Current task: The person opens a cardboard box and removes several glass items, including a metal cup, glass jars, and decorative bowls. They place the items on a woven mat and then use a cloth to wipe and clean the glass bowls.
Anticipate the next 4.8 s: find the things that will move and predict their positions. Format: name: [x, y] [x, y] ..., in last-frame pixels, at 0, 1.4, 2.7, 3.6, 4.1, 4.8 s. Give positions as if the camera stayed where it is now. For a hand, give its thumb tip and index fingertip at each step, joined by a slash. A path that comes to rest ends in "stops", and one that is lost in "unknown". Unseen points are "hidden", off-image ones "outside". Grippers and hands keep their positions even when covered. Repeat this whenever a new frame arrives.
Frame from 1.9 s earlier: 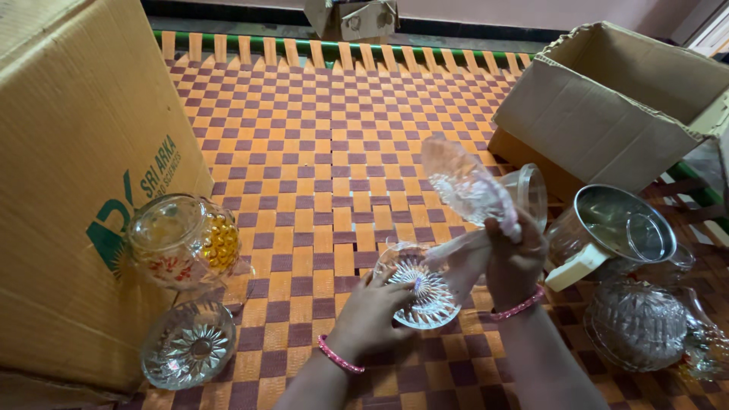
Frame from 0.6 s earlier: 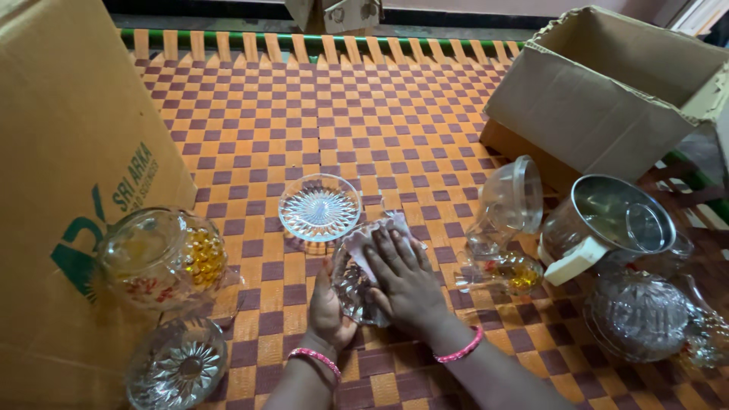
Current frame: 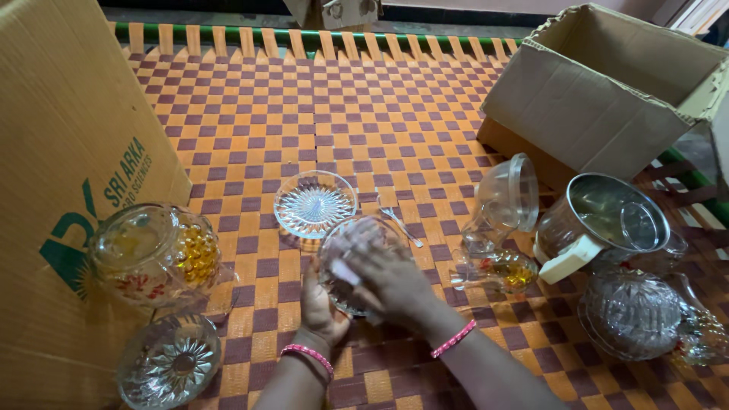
clear cut-glass plate: [363, 263] [365, 262] [369, 251] [368, 255] [367, 277] [371, 279]
pale pink cloth: [357, 257] [347, 268] [420, 284] [363, 253] [389, 262] [380, 271]
left hand: [310, 258]/[344, 243] [304, 257]/[350, 245] [301, 259]/[327, 245] [319, 260]/[351, 248] [333, 258]/[365, 244] [344, 263]/[366, 250]
right hand: [356, 290]/[346, 251] [350, 298]/[334, 265] [421, 239]/[409, 225] [349, 306]/[339, 288] [377, 268]/[370, 240] [363, 270]/[353, 243]

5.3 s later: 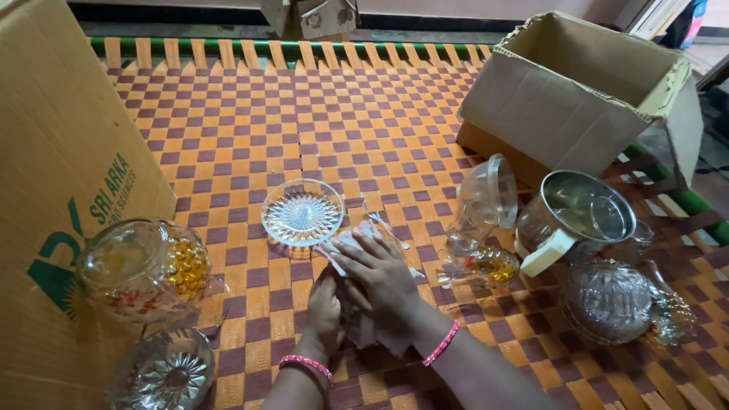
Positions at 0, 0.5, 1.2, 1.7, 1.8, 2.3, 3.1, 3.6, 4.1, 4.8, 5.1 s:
clear cut-glass plate: [360, 279] [357, 266] [349, 253] [329, 249] [330, 248] [338, 257] [356, 269] [361, 280] [352, 264] [346, 259] [345, 266]
pale pink cloth: [368, 277] [357, 275] [360, 291] [365, 284] [358, 291] [380, 287] [373, 273] [387, 281] [374, 290] [379, 300] [386, 293]
left hand: [335, 265]/[354, 250] [311, 260]/[347, 249] [296, 262]/[334, 252] [285, 261]/[310, 240] [284, 262]/[308, 242] [291, 262]/[317, 243] [316, 261]/[342, 247] [329, 261]/[357, 254] [303, 260]/[329, 249] [294, 264]/[331, 253] [298, 263]/[324, 248]
right hand: [348, 279]/[333, 248] [349, 294]/[336, 267] [339, 307]/[323, 298] [351, 283]/[337, 268] [342, 309]/[318, 299] [367, 265]/[360, 243] [357, 270]/[349, 238] [367, 256]/[360, 236] [337, 298]/[329, 262] [336, 307]/[318, 281] [363, 268]/[356, 243]

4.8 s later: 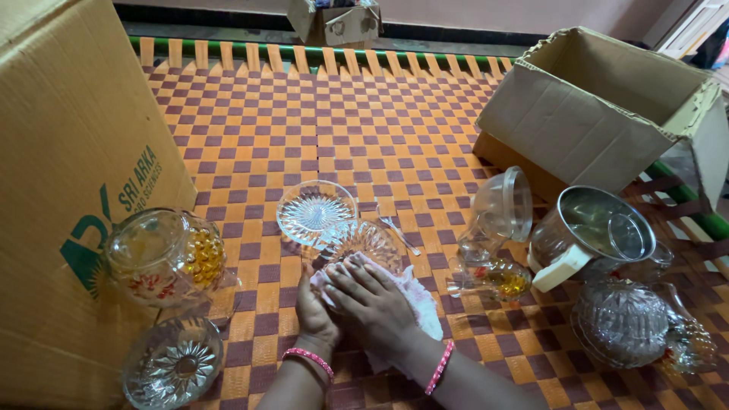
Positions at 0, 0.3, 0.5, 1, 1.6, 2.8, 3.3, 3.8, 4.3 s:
clear cut-glass plate: [357, 263] [356, 269] [363, 266] [357, 278] [367, 264] [369, 267] [369, 278] stops
pale pink cloth: [387, 305] [395, 299] [391, 302] [402, 300] [394, 287] [385, 293] [405, 310] [394, 309] [400, 328]
left hand: [305, 265]/[342, 256] [310, 264]/[336, 250] [314, 265]/[342, 255] [309, 263]/[341, 252] [309, 263]/[357, 250] [325, 266]/[350, 256] [331, 263]/[354, 247] [323, 266]/[352, 256] [327, 263]/[349, 246]
right hand: [345, 309]/[329, 283] [373, 272]/[367, 247] [351, 312]/[337, 274] [380, 270]/[397, 231] [370, 302]/[364, 290] [337, 341]/[333, 282] [363, 303]/[368, 247] [344, 324]/[344, 273] [337, 358]/[349, 291]

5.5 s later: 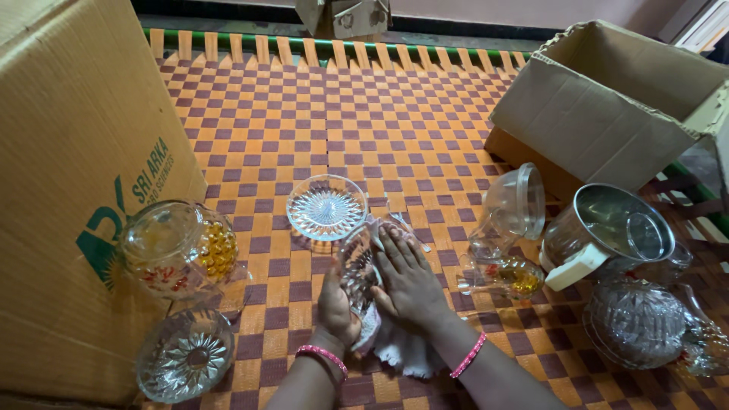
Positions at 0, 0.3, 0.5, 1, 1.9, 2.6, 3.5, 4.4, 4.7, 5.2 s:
clear cut-glass plate: [368, 271] [376, 266] [369, 261] [382, 266] [376, 265] [371, 268] [378, 261] [380, 274] [384, 271] [375, 270]
pale pink cloth: [396, 307] [394, 334] [389, 334] [400, 323] [404, 266] [401, 233] [365, 274] [400, 245] [359, 270] [371, 244]
left hand: [334, 257]/[359, 240] [327, 257]/[358, 248] [321, 258]/[342, 239] [337, 254]/[363, 248] [337, 253]/[358, 235] [333, 252]/[356, 238] [331, 251]/[358, 244] [342, 255]/[367, 244] [325, 253]/[362, 254] [335, 252]/[361, 242]
right hand: [372, 285]/[377, 240] [368, 323]/[348, 280] [372, 306]/[357, 302] [373, 304]/[354, 269] [445, 243]/[443, 231] [425, 225]/[440, 212] [368, 299]/[352, 267] [383, 272]/[379, 236] [363, 326]/[342, 278] [367, 281]/[363, 251]

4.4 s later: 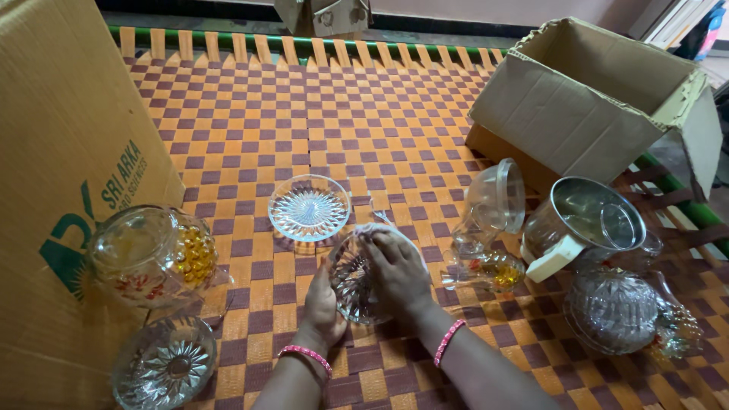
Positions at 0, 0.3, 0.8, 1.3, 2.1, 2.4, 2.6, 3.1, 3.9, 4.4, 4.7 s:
clear cut-glass plate: [366, 274] [370, 272] [361, 271] [366, 270] [367, 272] [366, 272] [366, 273] [367, 273] [370, 274] [367, 276] [358, 259]
pale pink cloth: [385, 245] [344, 272] [357, 244] [342, 269] [342, 283] [357, 253] [358, 252] [375, 243] [342, 263] [359, 251] [356, 281]
left hand: [327, 257]/[352, 245] [310, 255]/[347, 255] [320, 254]/[346, 242] [320, 255]/[352, 253] [308, 260]/[339, 252] [323, 256]/[348, 244] [325, 256]/[348, 243] [327, 259]/[336, 238] [320, 255]/[348, 251] [330, 258]/[345, 242] [308, 256]/[321, 234]
right hand: [369, 273]/[364, 236] [349, 328]/[327, 280] [353, 282]/[348, 252] [352, 293]/[345, 252] [351, 310]/[337, 290] [363, 278]/[350, 248] [367, 282]/[350, 250] [376, 275]/[367, 242] [348, 292]/[335, 263] [353, 281]/[345, 255] [359, 324]/[342, 299]

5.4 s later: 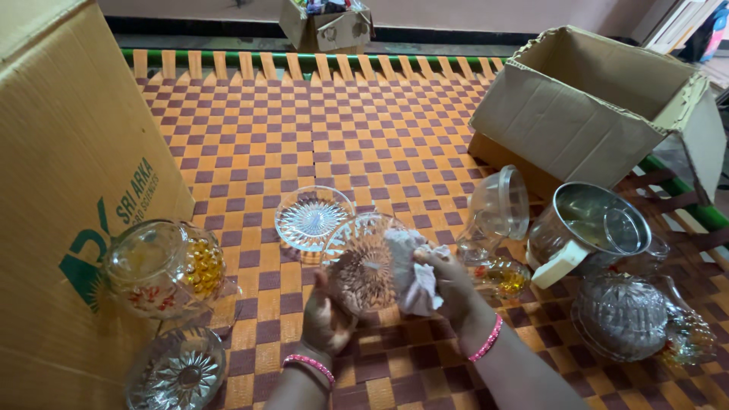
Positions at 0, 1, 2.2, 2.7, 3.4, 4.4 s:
clear cut-glass plate: [368, 264] [365, 273] [373, 275] [370, 277] [376, 282] [374, 281]
pale pink cloth: [415, 273] [374, 254] [360, 276] [384, 275] [371, 249] [385, 265]
left hand: [312, 271]/[353, 256] [324, 270]/[350, 264] [323, 267]/[356, 261] [328, 266]/[361, 260] [334, 270]/[363, 262] [338, 271]/[362, 262]
right hand: [419, 257]/[405, 254] [371, 273]/[368, 244] [363, 306]/[347, 284] [406, 283]/[398, 281] [400, 275]/[378, 254] [375, 269]/[386, 254]

